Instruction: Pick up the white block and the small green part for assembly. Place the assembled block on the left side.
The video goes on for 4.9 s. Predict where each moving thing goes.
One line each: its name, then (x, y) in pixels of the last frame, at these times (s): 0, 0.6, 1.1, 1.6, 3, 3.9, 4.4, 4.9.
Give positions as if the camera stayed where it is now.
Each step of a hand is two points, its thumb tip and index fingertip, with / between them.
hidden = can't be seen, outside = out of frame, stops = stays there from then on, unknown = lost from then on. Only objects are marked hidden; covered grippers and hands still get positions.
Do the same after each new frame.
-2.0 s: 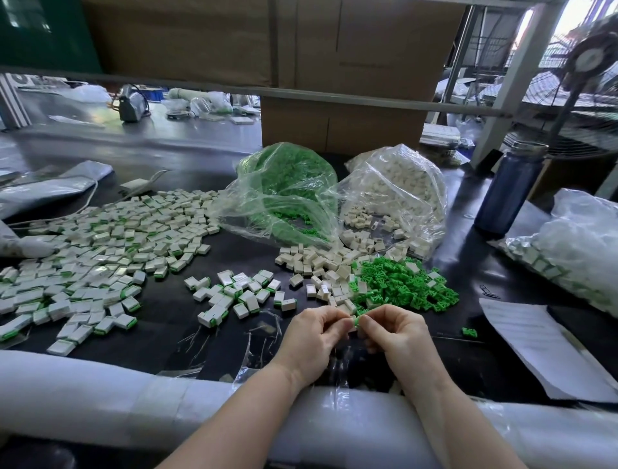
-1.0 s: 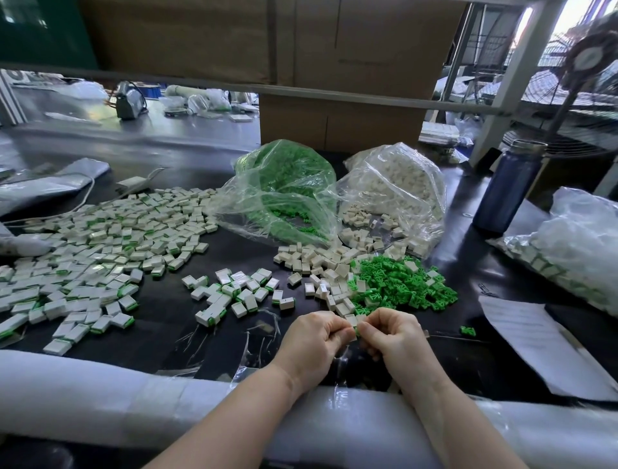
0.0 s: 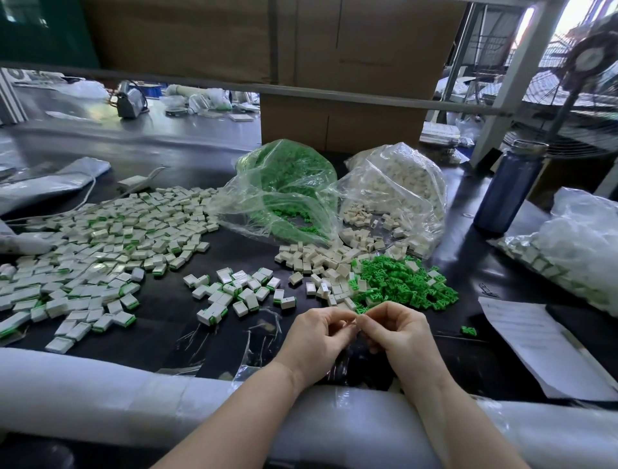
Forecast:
white block: (351, 324) (349, 320) hidden hidden hidden (304, 301) (284, 301) (264, 301)
small green part: (356, 326) (354, 321) hidden hidden hidden (309, 297) hidden hidden
left hand: (360, 322)/(365, 319) (353, 322)/(362, 316) (356, 330)/(366, 326) (360, 335)/(364, 328) (359, 325)/(370, 325) (306, 296)/(313, 284) (307, 304)/(287, 292) (342, 315)/(340, 281)
right hand: (353, 318)/(357, 325) (355, 308)/(342, 313) (350, 318)/(342, 335) (349, 317)/(344, 339) (353, 311)/(338, 331) (381, 304)/(381, 310) (392, 314)/(385, 307) (379, 317)/(372, 298)

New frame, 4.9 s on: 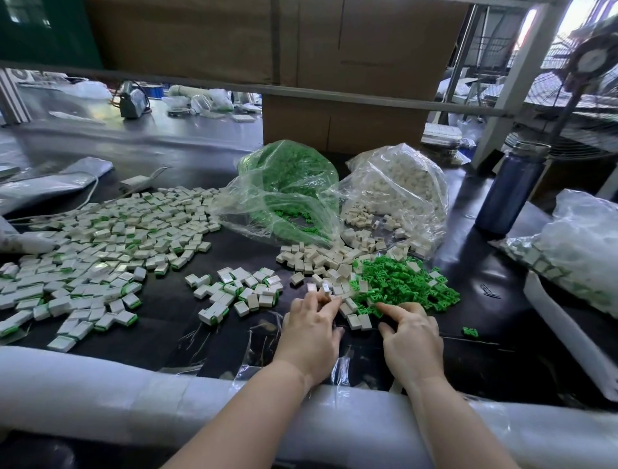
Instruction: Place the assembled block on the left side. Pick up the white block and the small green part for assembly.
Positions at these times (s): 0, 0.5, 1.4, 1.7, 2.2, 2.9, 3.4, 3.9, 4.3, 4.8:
white block: hidden hidden (334, 315) (341, 316) (351, 323) (350, 324) (352, 329) (354, 341) (351, 323) (352, 322)
small green part: hidden hidden hidden (370, 312) (359, 318) (356, 321) hidden hidden hidden (356, 320)
left hand: (343, 316)/(342, 282) (339, 313)/(340, 289) (337, 313)/(346, 292) (340, 315)/(347, 302) (349, 321)/(352, 318) (352, 321)/(356, 320) (352, 325)/(359, 324) (354, 336)/(359, 335) (356, 326)/(360, 315) (353, 319)/(358, 321)
right hand: (381, 317)/(374, 299) (389, 310)/(387, 313) (372, 314)/(369, 309) (365, 316)/(369, 313) (356, 320)/(360, 317) (355, 323)/(357, 323) (353, 330)/(359, 323) (351, 344)/(358, 336) (356, 325)/(358, 325) (356, 320)/(357, 325)

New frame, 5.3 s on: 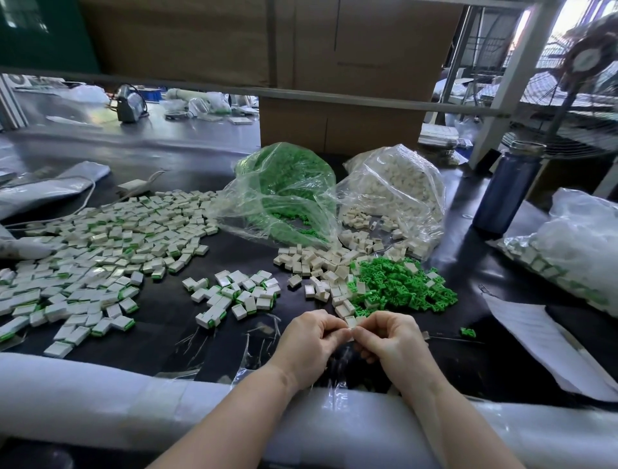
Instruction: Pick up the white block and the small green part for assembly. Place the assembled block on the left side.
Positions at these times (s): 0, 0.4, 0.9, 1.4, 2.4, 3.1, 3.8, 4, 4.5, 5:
white block: (350, 334) (349, 326) (345, 325) hidden hidden hidden (343, 321) (316, 308) (297, 304) (278, 299)
small green part: (352, 324) (351, 325) (350, 327) hidden hidden hidden (348, 319) (322, 305) hidden hidden
left hand: (350, 326)/(353, 327) (355, 324)/(361, 319) (348, 326)/(357, 322) (358, 336)/(365, 329) (358, 341)/(366, 333) (359, 333)/(366, 330) (348, 318)/(350, 315) (320, 305)/(327, 294) (310, 307)/(293, 287) (331, 311)/(315, 274)
right hand: (349, 330)/(352, 337) (349, 326)/(354, 331) (350, 317)/(348, 318) (348, 325)/(338, 337) (346, 327)/(341, 337) (347, 320)/(339, 334) (360, 312)/(361, 321) (372, 307)/(374, 319) (379, 308)/(380, 319) (387, 322)/(365, 296)

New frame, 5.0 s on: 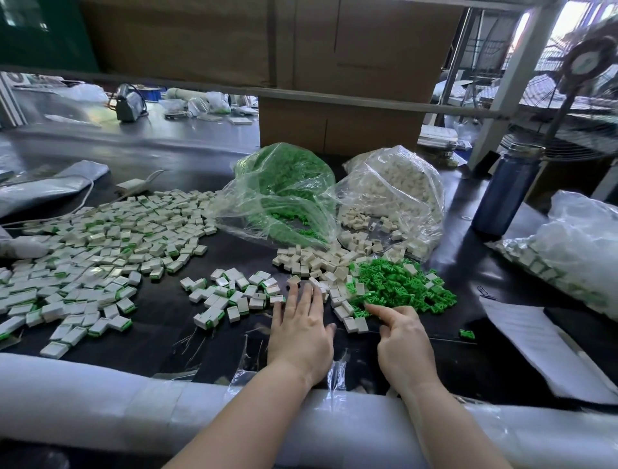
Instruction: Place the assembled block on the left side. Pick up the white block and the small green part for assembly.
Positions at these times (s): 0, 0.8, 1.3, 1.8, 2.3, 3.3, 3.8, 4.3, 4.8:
white block: hidden hidden (335, 317) (340, 314) (343, 316) (348, 329) (347, 322) (350, 327) (341, 327)
small green part: hidden hidden hidden hidden (353, 317) (353, 320) (352, 322) (349, 325) (345, 327)
left hand: (330, 313)/(314, 274) (316, 307)/(326, 292) (338, 318)/(350, 310) (344, 317)/(349, 307) (344, 313)/(346, 310) (347, 322)/(354, 321) (349, 318)/(354, 322) (352, 321)/(357, 325) (345, 331)/(354, 327)
right hand: (387, 324)/(364, 297) (372, 323)/(370, 320) (367, 319)/(356, 308) (357, 323)/(360, 323) (352, 321)/(354, 318) (346, 330)/(355, 326) (351, 324)/(352, 326) (348, 324)/(352, 332) (343, 329)/(347, 334)

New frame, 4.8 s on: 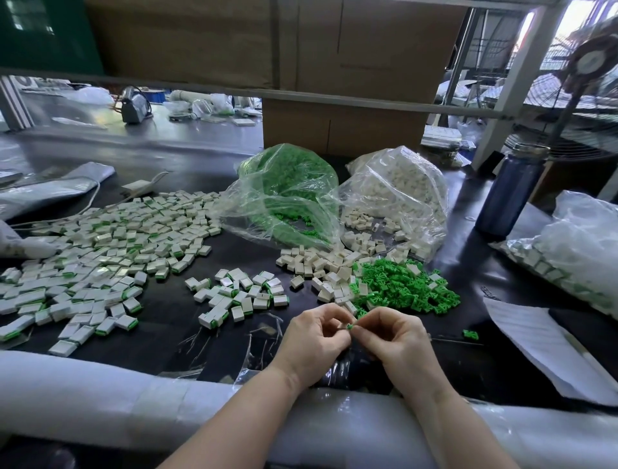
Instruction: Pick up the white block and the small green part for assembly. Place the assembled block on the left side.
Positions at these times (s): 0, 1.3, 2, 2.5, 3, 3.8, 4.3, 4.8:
white block: (344, 327) hidden hidden (348, 325) (344, 321) (284, 299) (278, 306) (278, 306)
white block: hidden hidden hidden hidden (353, 324) (353, 324) (349, 329) (343, 332)
left hand: (348, 331)/(358, 327) (356, 341)/(368, 332) (356, 339)/(367, 332) (358, 325)/(357, 324) (348, 319)/(351, 317) (308, 309)/(297, 287) (353, 325)/(357, 308) (351, 324)/(346, 310)
right hand: (346, 329)/(350, 334) (349, 328)/(342, 335) (350, 328)/(343, 335) (353, 323)/(352, 322) (364, 314)/(363, 318) (373, 318)/(370, 311) (362, 323)/(360, 316) (355, 325)/(353, 315)

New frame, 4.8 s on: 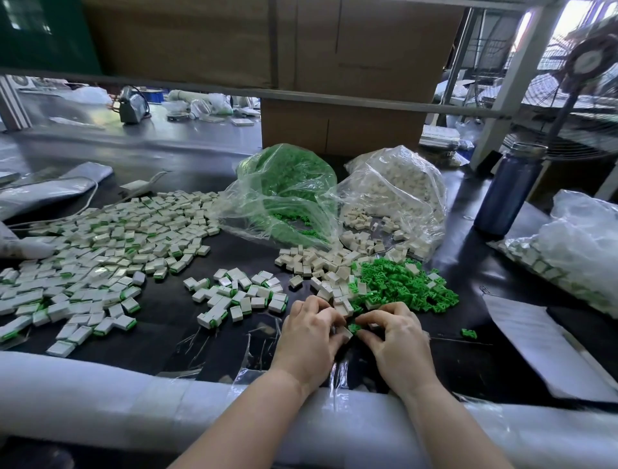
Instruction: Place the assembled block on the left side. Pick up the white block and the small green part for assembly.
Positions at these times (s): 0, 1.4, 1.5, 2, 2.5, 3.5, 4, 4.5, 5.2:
white block: (342, 332) (341, 319) (341, 319) (347, 325) (349, 329) (348, 330) (349, 330) (352, 339) (346, 329)
left hand: (350, 323)/(345, 309) (345, 318)/(349, 307) (345, 320)/(349, 312) (352, 327)/(357, 321) (348, 326)/(357, 321) (356, 333)/(359, 321) (351, 326)/(360, 330) stops
right hand: (354, 324)/(352, 314) (361, 319)/(360, 315) (360, 320)/(359, 317) (354, 322)/(352, 321) (353, 326)/(349, 323) (356, 323)/(356, 324) (353, 327)/(353, 333) (350, 335)/(356, 345) (350, 328)/(352, 333)

